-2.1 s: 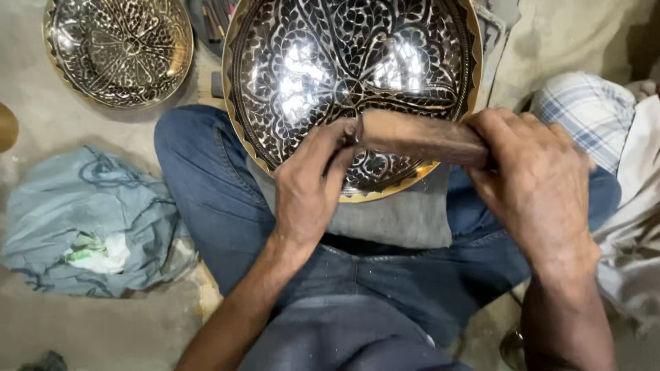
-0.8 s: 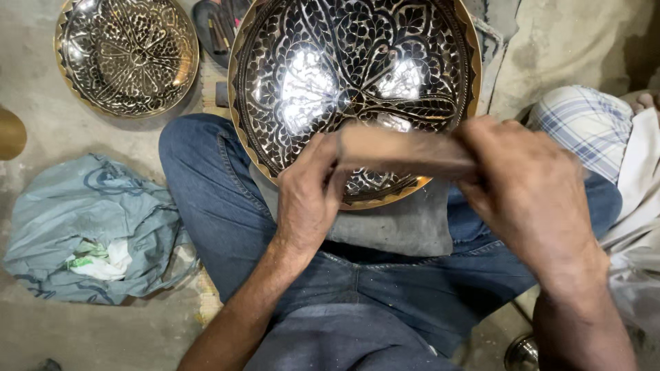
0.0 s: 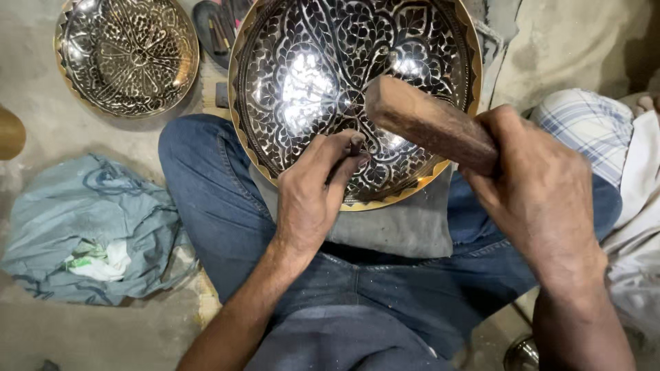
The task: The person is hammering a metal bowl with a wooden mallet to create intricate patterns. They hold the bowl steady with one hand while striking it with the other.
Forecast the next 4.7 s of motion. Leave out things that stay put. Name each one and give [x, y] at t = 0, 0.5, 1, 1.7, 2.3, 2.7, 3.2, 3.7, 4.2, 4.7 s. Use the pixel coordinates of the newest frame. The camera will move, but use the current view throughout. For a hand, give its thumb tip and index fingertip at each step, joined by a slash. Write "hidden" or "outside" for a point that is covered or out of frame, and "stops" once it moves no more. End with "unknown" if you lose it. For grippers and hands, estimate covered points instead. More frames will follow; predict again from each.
wooden mallet: [456, 134] [456, 140] [453, 148] [466, 140] [452, 160] [449, 160] [453, 150] [461, 116] [444, 154] [443, 153]
left hand: [356, 159]/[354, 135] [359, 161]/[354, 136] [355, 161]/[354, 134] [356, 162]/[353, 134] [352, 158]/[353, 128] [354, 160]/[354, 128] [345, 160]/[344, 134] [350, 157]/[344, 134] [339, 160]/[339, 131] [338, 162]/[338, 132]
right hand: [472, 156]/[490, 137] [464, 154]/[489, 138] [467, 157]/[481, 144] [466, 168]/[490, 147] [465, 168]/[482, 161] [463, 176]/[476, 152] [463, 168]/[471, 127] [454, 146]/[480, 111] [461, 160]/[469, 130] [457, 154]/[471, 138]

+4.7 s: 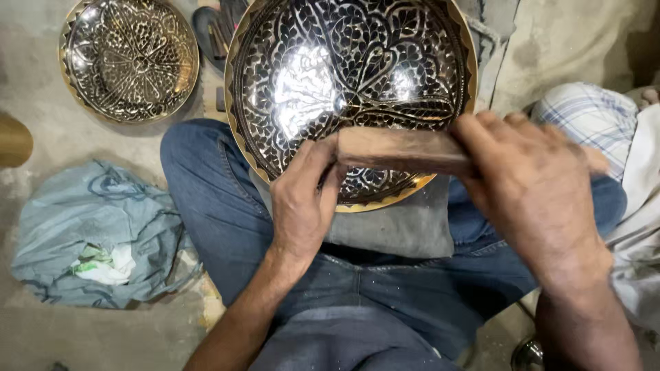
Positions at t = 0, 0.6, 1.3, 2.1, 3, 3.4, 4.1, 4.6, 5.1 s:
wooden mallet: [443, 153] [450, 131] [444, 159] [482, 114] [469, 150] [462, 157] [457, 165] stops
small metal chisel: hidden [345, 150] [342, 151] [360, 148] [366, 151] stops
left hand: [339, 164]/[338, 133] [348, 160]/[344, 132] [345, 162]/[343, 131] [370, 163]/[370, 136] [370, 167]/[367, 139] [365, 167]/[364, 138] [367, 166]/[366, 137] stops
right hand: [458, 153]/[472, 137] [459, 174]/[482, 140] [461, 168]/[471, 137] [449, 138]/[482, 123] [483, 161]/[503, 148] [484, 166]/[499, 152] [476, 184]/[486, 166] [471, 180]/[484, 163] [467, 170]/[479, 155]

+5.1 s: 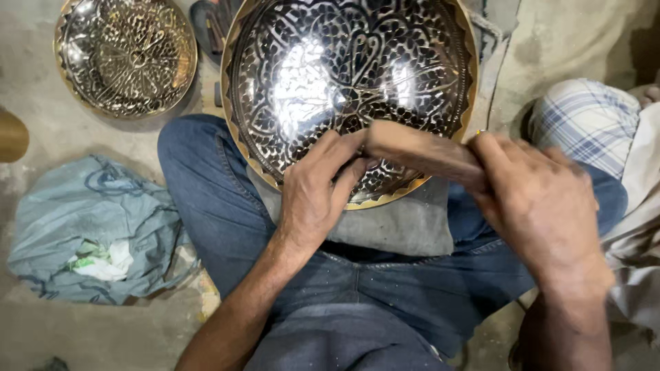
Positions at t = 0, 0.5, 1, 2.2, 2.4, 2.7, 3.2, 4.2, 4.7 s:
wooden mallet: [454, 162] [485, 146] [499, 131] [465, 135] [474, 130] [454, 144] [465, 140] [450, 166] [462, 146]
left hand: [368, 160]/[366, 128] [374, 165]/[368, 135] [373, 164]/[367, 135] [363, 168]/[359, 141] [365, 166]/[360, 138] [362, 166]/[356, 140] [364, 167]/[361, 141] stops
right hand: [466, 167]/[479, 152] [492, 171]/[518, 138] [473, 161]/[512, 144] [479, 152]/[497, 139] [479, 138]/[500, 113] [462, 159]/[486, 141] [463, 170]/[483, 144] [465, 183]/[484, 165] [459, 188]/[486, 156]

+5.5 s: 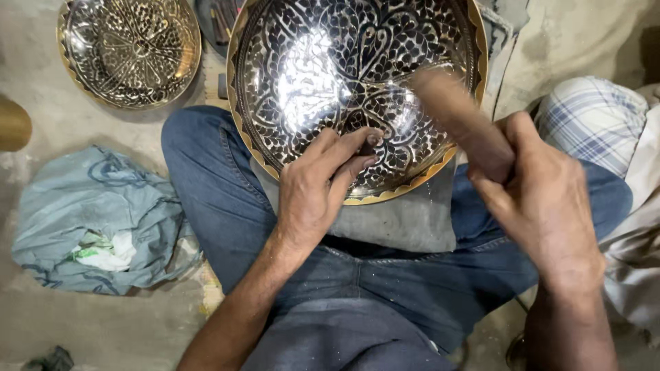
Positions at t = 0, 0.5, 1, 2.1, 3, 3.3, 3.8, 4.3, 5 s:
wooden mallet: [476, 136] [457, 148] [468, 114] [460, 118] [451, 155] [457, 156] [446, 153] [451, 139] [448, 156]
small metal chisel: [368, 144] [356, 142] [357, 142] [357, 141] [351, 145] stops
left hand: [366, 163]/[366, 130] [358, 159]/[354, 129] stops
right hand: [475, 168]/[501, 143] [475, 167]/[483, 124] [484, 161]/[507, 122] [469, 165]/[492, 136] [470, 166]/[485, 154] [476, 171]/[486, 152] [477, 179]/[482, 140] [468, 179]/[482, 144] [474, 182]/[487, 157]

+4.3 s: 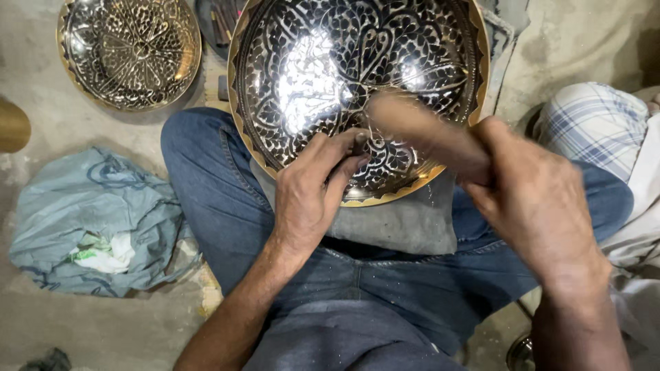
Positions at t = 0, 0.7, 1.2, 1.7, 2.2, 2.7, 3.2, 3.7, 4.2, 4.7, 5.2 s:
wooden mallet: [452, 142] [448, 159] [443, 133] [443, 111] [440, 138] [439, 123] [443, 111] [442, 147] [440, 140] [447, 129] [450, 140]
small metal chisel: [358, 145] [356, 149] [345, 148] [343, 147] [340, 153] [341, 147] [342, 143] [340, 149] [342, 149] stops
left hand: [360, 161]/[358, 131] [356, 164]/[354, 130] [348, 159]/[340, 132] [351, 158]/[338, 134] [346, 162]/[338, 138] [345, 160]/[335, 134] [348, 158]/[339, 133] [346, 159]/[335, 132] [351, 158]/[343, 134] stops
right hand: [468, 181]/[483, 147] [474, 184]/[487, 160] [467, 148]/[478, 117] [461, 141]/[484, 114] [463, 137]/[479, 123] [466, 138]/[492, 128] [462, 147]/[482, 119] [467, 154]/[480, 136] [468, 152]/[481, 144] [467, 174]/[492, 140] [470, 154]/[492, 134]

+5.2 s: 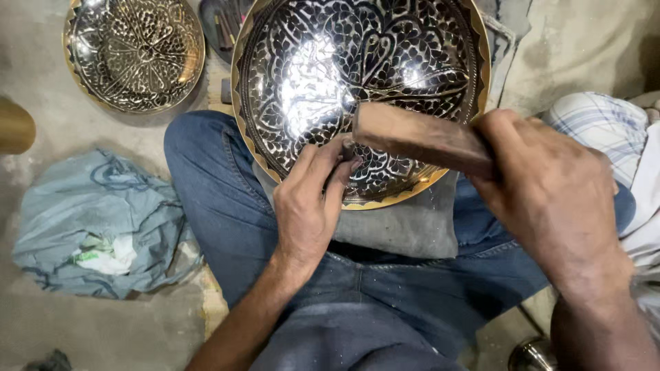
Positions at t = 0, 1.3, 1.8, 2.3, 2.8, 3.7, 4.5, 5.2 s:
wooden mallet: [452, 144] [518, 103] [497, 116] [482, 142] [486, 129] [482, 144] [486, 121] [485, 120]
small metal chisel: [348, 150] [321, 136] [364, 145] [374, 151] stops
left hand: [350, 163]/[345, 135] [328, 133]/[327, 114] [380, 159]/[372, 133] [377, 162]/[375, 134] [378, 162]/[375, 136] [379, 162]/[377, 138] [376, 161]/[375, 134] [375, 162]/[372, 136]
right hand: [472, 158]/[494, 139] [457, 152]/[506, 103] [460, 152]/[485, 117] [492, 173]/[498, 124] [502, 136]/[525, 120] [504, 156]/[511, 128] [499, 151]/[518, 125] [499, 156]/[520, 123]

